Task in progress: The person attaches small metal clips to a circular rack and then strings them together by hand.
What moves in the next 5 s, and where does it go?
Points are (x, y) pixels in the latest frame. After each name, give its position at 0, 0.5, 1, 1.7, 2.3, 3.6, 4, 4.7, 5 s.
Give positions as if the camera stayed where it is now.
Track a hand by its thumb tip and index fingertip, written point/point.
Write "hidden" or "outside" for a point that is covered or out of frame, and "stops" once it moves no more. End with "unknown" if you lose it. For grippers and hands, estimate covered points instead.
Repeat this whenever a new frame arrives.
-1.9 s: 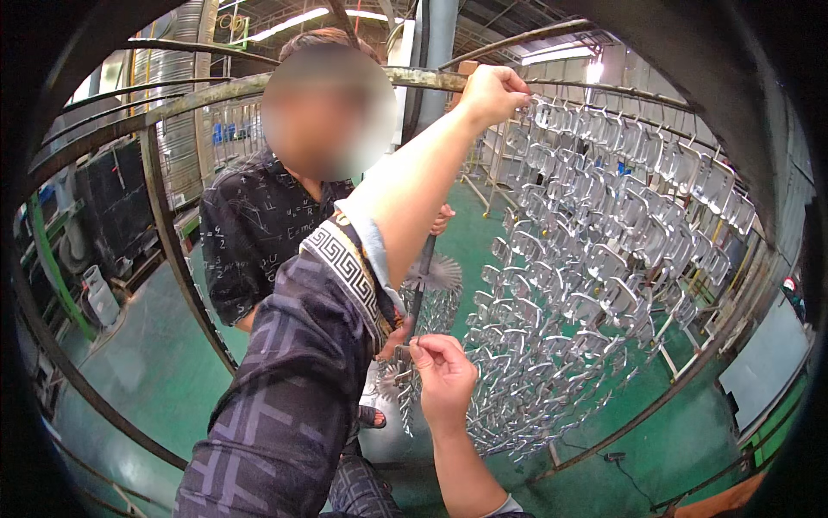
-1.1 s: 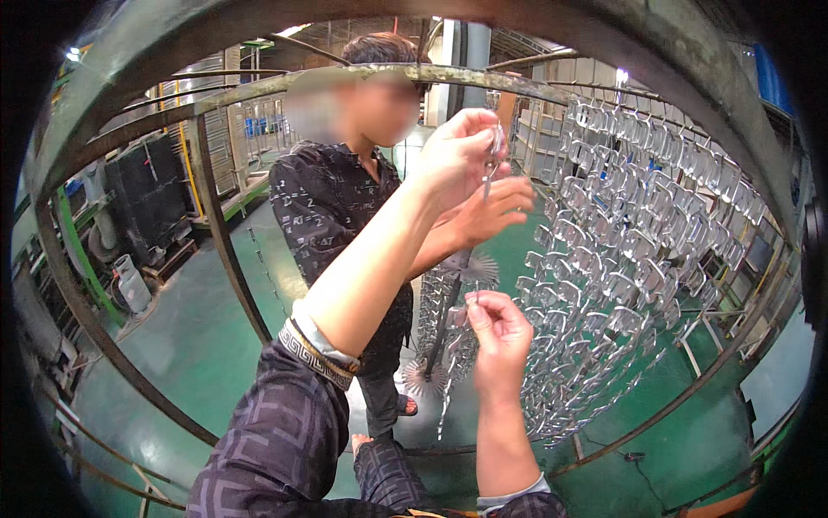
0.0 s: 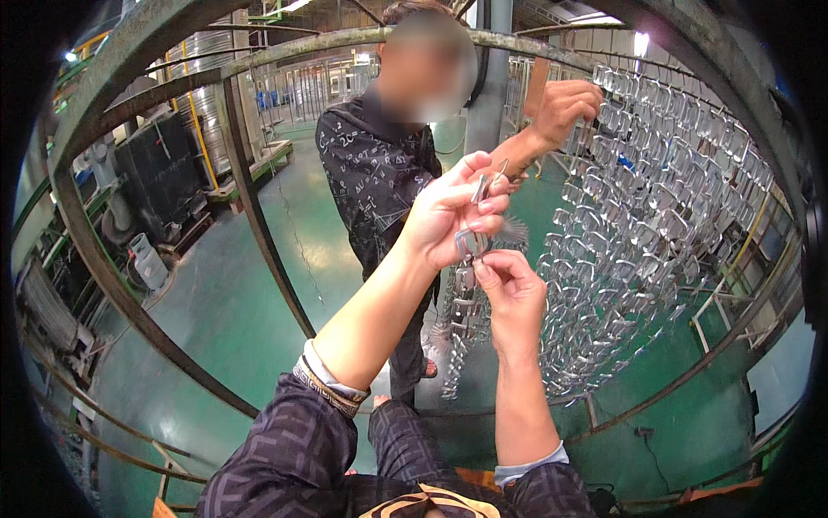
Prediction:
string of silver metal buckles: (463, 285) (465, 312) (452, 331) (452, 339) (440, 344) (443, 310) (454, 304) (465, 291) (466, 289)
left hand: (477, 184)/(487, 154) (494, 219)/(507, 180) (477, 252)/(483, 230) (455, 302)/(467, 256) (448, 312)/(454, 284) (451, 256)/(450, 252) (454, 262)/(444, 261) (470, 258)/(460, 253) (471, 255)/(465, 247)
right hand: (476, 266)/(479, 264) (487, 270)/(482, 260) (486, 270)/(461, 262) (481, 301)/(443, 298) (453, 314)/(459, 302) (414, 430)/(429, 412) (424, 426)/(440, 410) (432, 422)/(448, 408) (431, 422)/(448, 409)

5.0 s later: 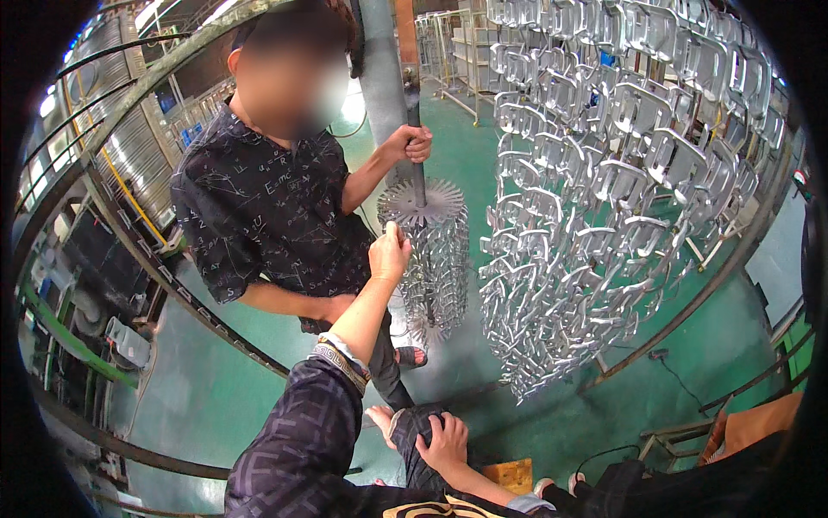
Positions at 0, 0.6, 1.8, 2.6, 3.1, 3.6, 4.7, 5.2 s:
left hand: (407, 242)/(396, 236) (410, 243)/(403, 238) (415, 246)/(416, 240) (416, 247)/(417, 240) (422, 244)/(422, 239) (423, 250)/(420, 244) (350, 331)/(342, 326) (363, 421)/(358, 420)
right hand: (421, 436)/(433, 418) (421, 436)/(434, 417) (422, 435)/(435, 416) (422, 435)/(436, 418) (439, 344)/(440, 339) (416, 237)/(413, 224) (388, 275)/(398, 255) (417, 454)/(421, 441)

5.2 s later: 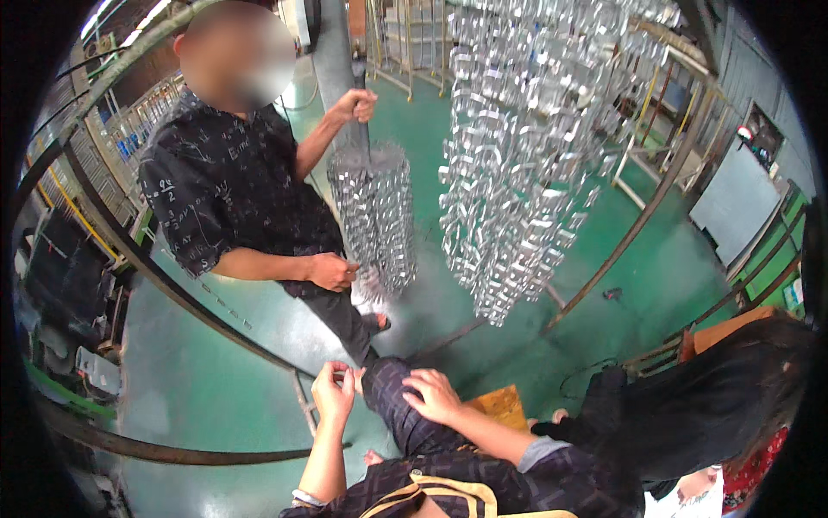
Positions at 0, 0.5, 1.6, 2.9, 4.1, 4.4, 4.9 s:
left hand: (347, 371)/(342, 370) (388, 346)/(380, 343) (365, 372)/(359, 370) outside outside stops
right hand: (406, 395)/(406, 382) (542, 275)/(545, 275) (618, 205)/(625, 175) (355, 445)/(333, 436) (373, 490)/(347, 479) (372, 488)/(346, 477) unknown

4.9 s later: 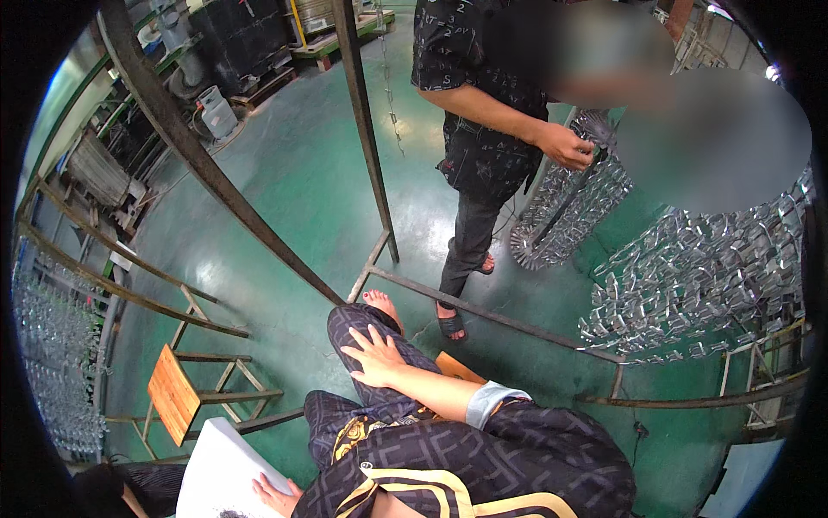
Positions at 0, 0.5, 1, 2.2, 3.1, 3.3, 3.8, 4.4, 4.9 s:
left hand: (283, 478)/(257, 472) (279, 476)/(255, 474) (289, 476)/(261, 472) (297, 482)/(268, 475) outside outside (280, 512)/(281, 511) outside outside

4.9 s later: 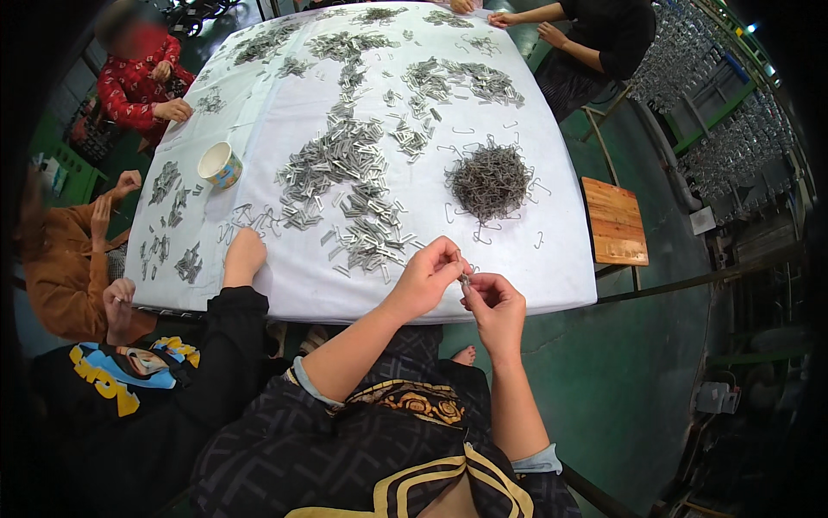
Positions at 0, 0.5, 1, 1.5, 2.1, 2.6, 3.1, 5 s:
short chain of small metal clips and wire hooks: (463, 276) (406, 253) (437, 275) (450, 283) (463, 282) (487, 283) (500, 266) (509, 272)
small flat metal clip: hidden (447, 257) (472, 259) (514, 259) (521, 257) (521, 261) (505, 257) hidden
left hand: (462, 265)/(459, 264) (400, 239)/(396, 239) (434, 263)/(431, 261) (448, 273)/(444, 272) (458, 279)/(453, 276) (484, 286)/(480, 280) (494, 278)/(488, 272) (512, 259)/(506, 257)
right hand: (468, 286)/(469, 281) (442, 263)/(451, 259) (475, 263)/(477, 257) (510, 261)/(511, 254) (515, 262)/(518, 254) (521, 266)/(523, 258) (506, 261)/(508, 253) (515, 274)/(518, 270)

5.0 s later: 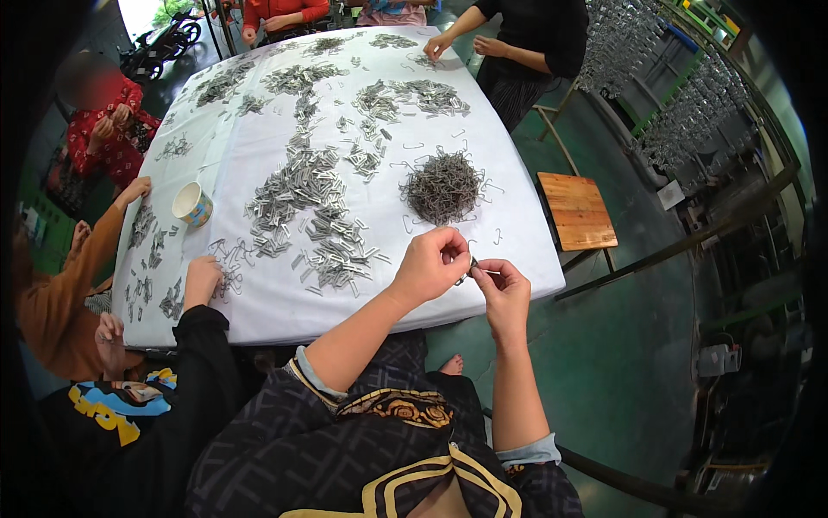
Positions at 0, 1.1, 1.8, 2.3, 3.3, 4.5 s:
short chain of small metal clips and wire hooks: (468, 268) (471, 269) (500, 280) (528, 315) (497, 313) (444, 278)
left hand: (469, 255)/(463, 255) (462, 282)/(459, 278) (489, 293)/(482, 292) (423, 253)/(424, 250) (429, 267)/(425, 268) (477, 330)/(478, 325)
right hand: (475, 269)/(477, 266) (475, 268)/(475, 262) (503, 286)/(506, 282) (534, 314)/(537, 309) (502, 315)/(505, 311) (447, 288)/(444, 273)

